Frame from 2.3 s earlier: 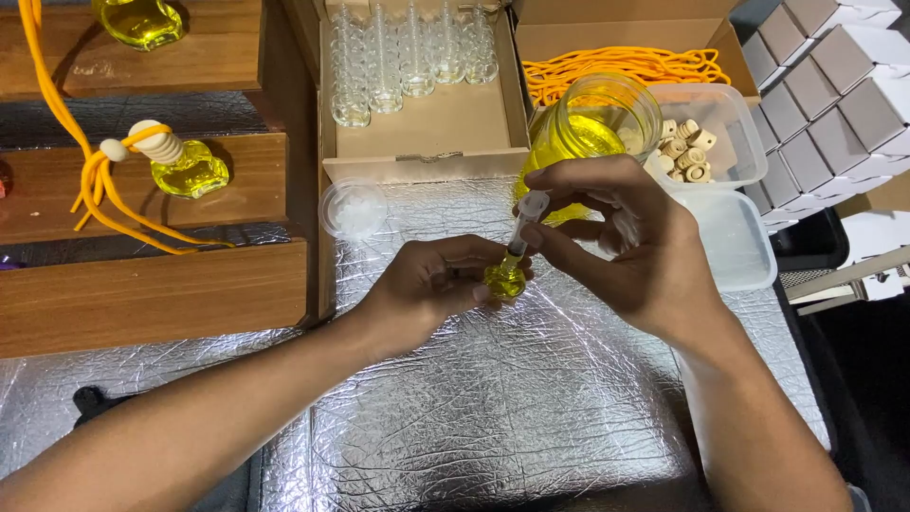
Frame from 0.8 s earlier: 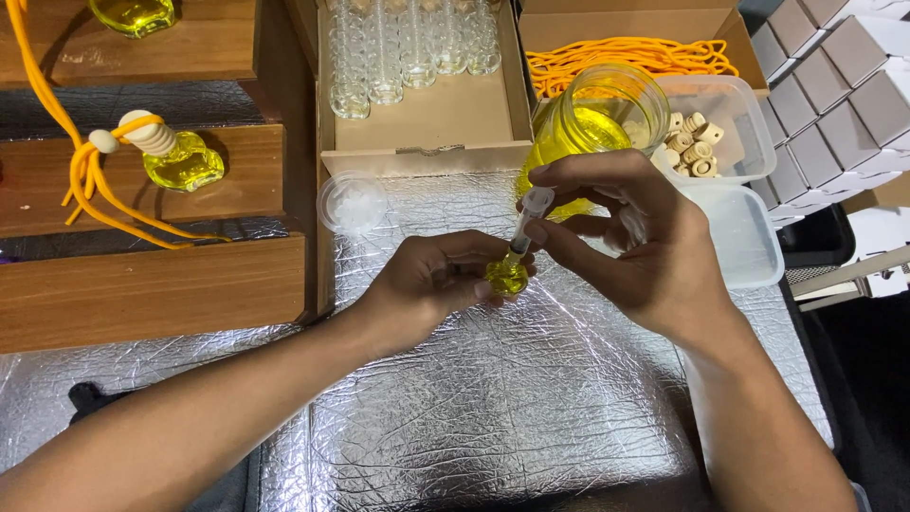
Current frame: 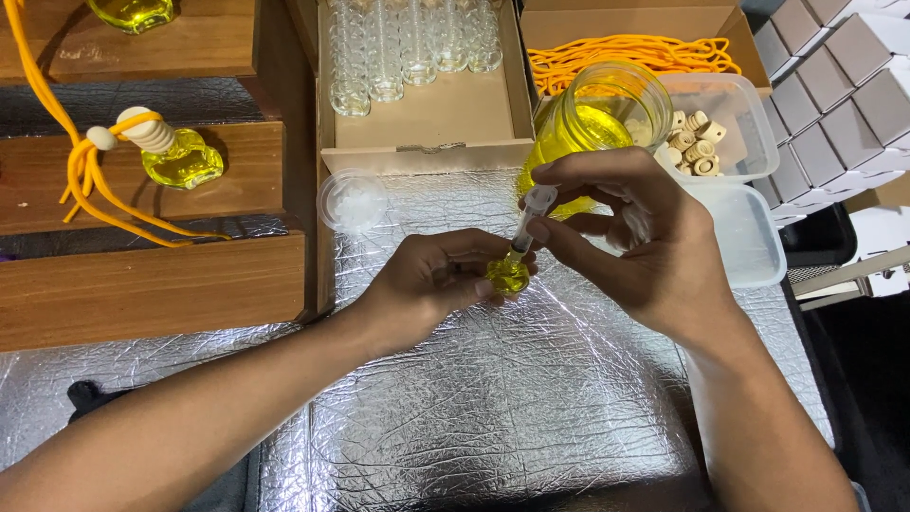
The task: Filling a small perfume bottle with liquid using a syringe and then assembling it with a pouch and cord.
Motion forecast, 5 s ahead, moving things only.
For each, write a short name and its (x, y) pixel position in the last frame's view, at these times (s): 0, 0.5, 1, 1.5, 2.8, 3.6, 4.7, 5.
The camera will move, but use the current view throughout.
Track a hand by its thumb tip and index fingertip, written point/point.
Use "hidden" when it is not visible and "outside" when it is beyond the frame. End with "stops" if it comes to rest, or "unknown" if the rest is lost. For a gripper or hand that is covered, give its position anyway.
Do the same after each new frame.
small glass perfume bottle: (508, 274) (508, 273) (507, 273) (507, 272) (508, 266) (496, 280) (504, 267) (495, 252)
clear plastic syringe: (533, 218) (686, 106) (691, 96) (695, 97) hidden hidden hidden hidden
left hand: (500, 293)/(517, 255) (502, 290)/(525, 259) (500, 292)/(525, 259) (501, 290)/(526, 258) (503, 287)/(525, 254) (483, 291)/(496, 302) (490, 278)/(514, 242) (487, 266)/(507, 222)
right hand: (537, 238)/(556, 177) (689, 96)/(786, 75) (693, 95)/(748, 85) (693, 94)/(765, 63) (728, 180)/(741, 201) (329, 203)/(364, 215) (426, 198)/(414, 176) (523, 221)/(516, 203)

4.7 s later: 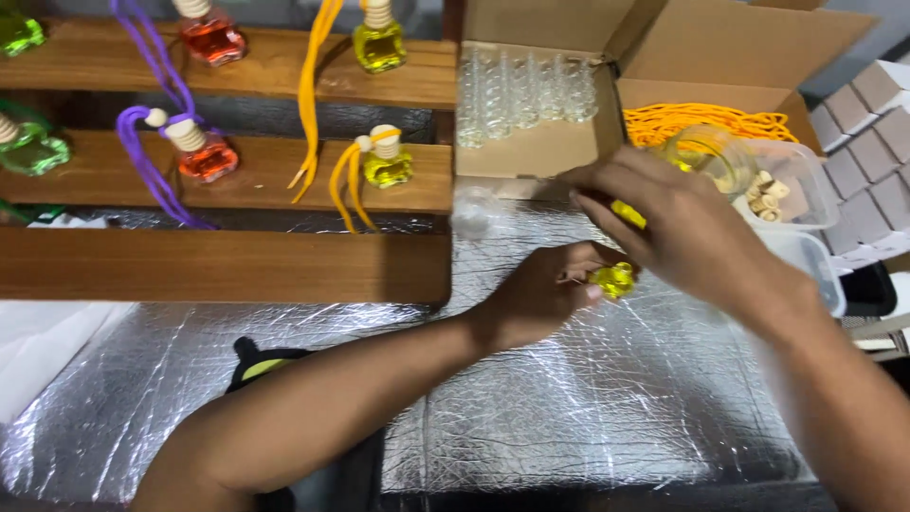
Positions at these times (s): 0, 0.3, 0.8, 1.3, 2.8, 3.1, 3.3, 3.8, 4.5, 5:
small glass perfume bottle: (613, 279) (601, 266) (597, 267) (596, 267) (610, 270) (612, 268) (613, 266) (616, 269) (646, 252) (631, 260)
left hand: (601, 286)/(621, 259) (594, 277)/(614, 243) (589, 273)/(612, 246) (589, 272)/(615, 245) (605, 271)/(617, 246) (606, 269)/(622, 246) (608, 267)/(624, 245) (608, 265)/(627, 245) (592, 245)/(614, 224) outside/(433, 471)
right hand: (579, 212)/(570, 194) (641, 240)/(639, 225) (638, 257)/(630, 248) (630, 259)/(619, 247) (603, 288)/(613, 238) (605, 283)/(617, 237) (603, 281)/(617, 233) (597, 287)/(619, 233) (620, 262)/(664, 216) (606, 285)/(651, 229)

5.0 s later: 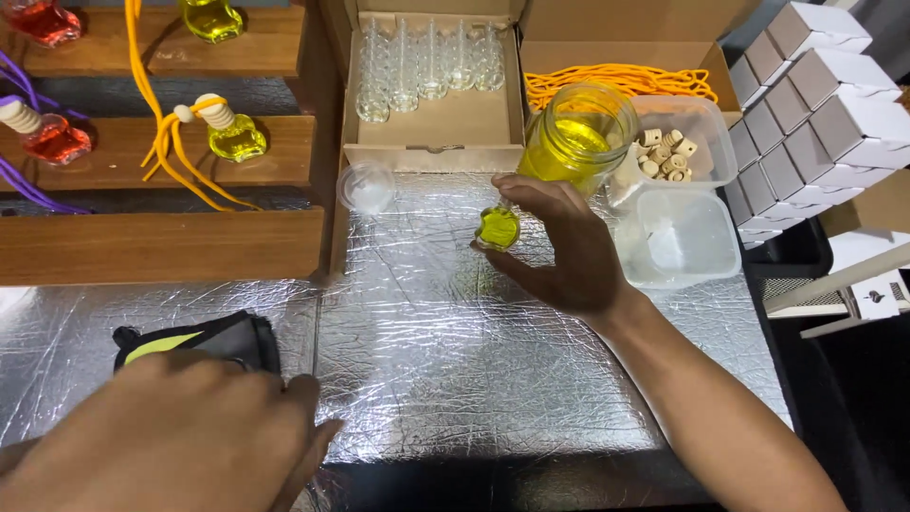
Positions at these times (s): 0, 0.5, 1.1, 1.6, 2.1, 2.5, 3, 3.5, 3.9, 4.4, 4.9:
small glass perfume bottle: (498, 226) (497, 224) (517, 212) (496, 250) (503, 264) (504, 242) (466, 269) (459, 267) (458, 264) (452, 272) (447, 266)
dark gray and green cloth pouch: (213, 348) (213, 371) (464, 313) (467, 309) (467, 297) (476, 306) stops
left hand: (312, 489)/(279, 442) (227, 431)/(245, 427) (484, 299)/(495, 288) (468, 300)/(474, 282) (448, 285)/(409, 259) (433, 273)/(427, 286) (427, 277)/(435, 271) (435, 279)/(452, 270) (440, 287)/(450, 283) (443, 296)/(449, 291) (438, 290)/(454, 281)
right hand: (483, 254)/(507, 192) (484, 252)/(505, 187) (497, 231)/(519, 170) (481, 275)/(478, 210) (509, 279)/(473, 265) (506, 273)/(477, 225) (464, 296)/(457, 256) (468, 289)/(453, 249) (466, 289)/(451, 244) (465, 299)/(452, 250) (467, 279)/(465, 247)

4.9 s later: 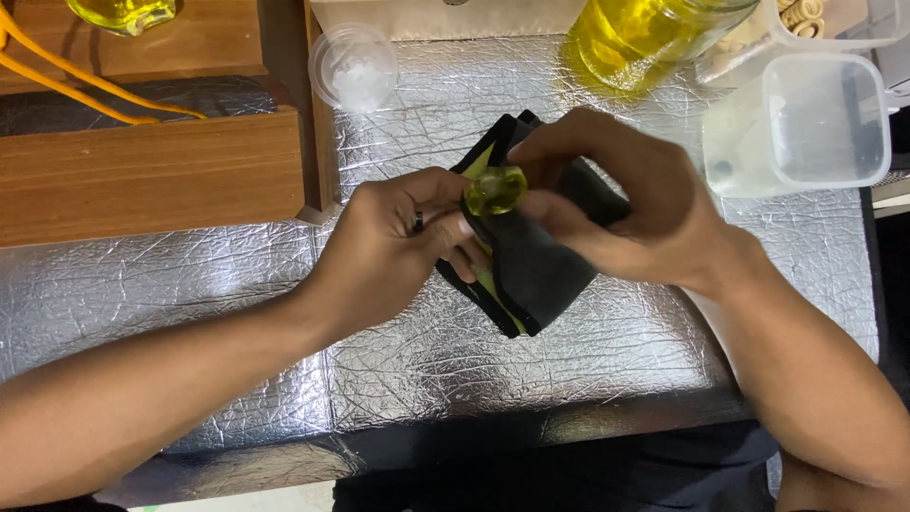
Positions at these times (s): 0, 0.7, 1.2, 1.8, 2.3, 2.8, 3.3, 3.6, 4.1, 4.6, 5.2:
small glass perfume bottle: (495, 191) (484, 189) (487, 193) (467, 189) (490, 185) (494, 170) (498, 173) (486, 171) (483, 198) (499, 209) (501, 210)
tiny translucent plastic stopper: hidden hidden hidden hidden hidden hidden (479, 151) (467, 143) (466, 167) hidden hidden
left hand: (477, 222)/(497, 206) (473, 213)/(489, 210) (473, 219)/(484, 215) (461, 208)/(481, 205) (474, 215)/(478, 214) (472, 204)/(489, 186) (474, 205)/(488, 171) (472, 202)/(489, 185) (473, 210)/(480, 195) (486, 225)/(489, 213) (497, 240)/(504, 196)
right hand: (526, 209)/(519, 159) (528, 194)/(490, 166) (510, 222)/(504, 181) (518, 203)/(494, 179) (513, 214)/(492, 140) (516, 205)/(505, 140) (508, 213)/(531, 181) (513, 206)/(511, 165) (522, 219)/(519, 187) (529, 201)/(501, 189) (516, 196)/(542, 187)

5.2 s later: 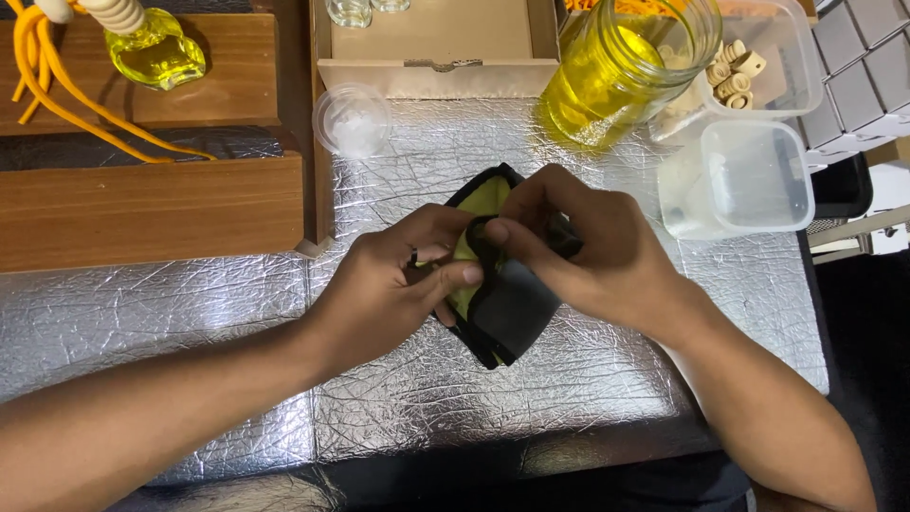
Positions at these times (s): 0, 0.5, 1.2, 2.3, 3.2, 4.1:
small glass perfume bottle: (480, 247) (481, 248) (482, 235) (478, 231) (490, 268) hidden
left hand: (477, 274)/(483, 235) (474, 277)/(470, 241) (459, 246)/(465, 245) (469, 266)/(474, 218) (438, 221)/(460, 203) (468, 262)/(475, 238)
right hand: (494, 235)/(516, 228) (487, 247)/(497, 232) (526, 219)/(501, 204) (528, 226)/(497, 217) (509, 259)/(490, 233) (496, 273)/(453, 243)

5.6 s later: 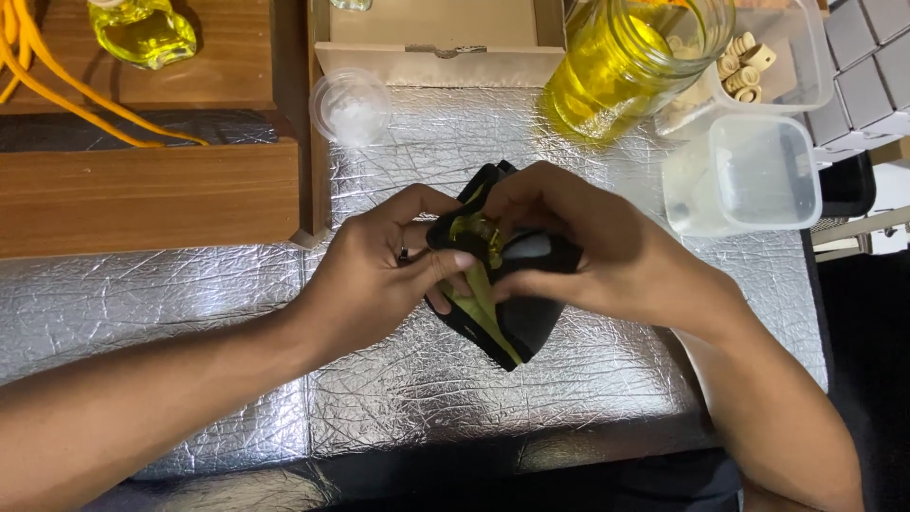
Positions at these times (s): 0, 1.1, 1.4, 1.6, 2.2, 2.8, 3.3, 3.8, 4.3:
right hand: (495, 303)/(493, 217) (525, 258)/(506, 229) (504, 257)/(485, 237) (511, 237)/(496, 228) (501, 239)/(484, 229) (500, 237)/(489, 223) stops

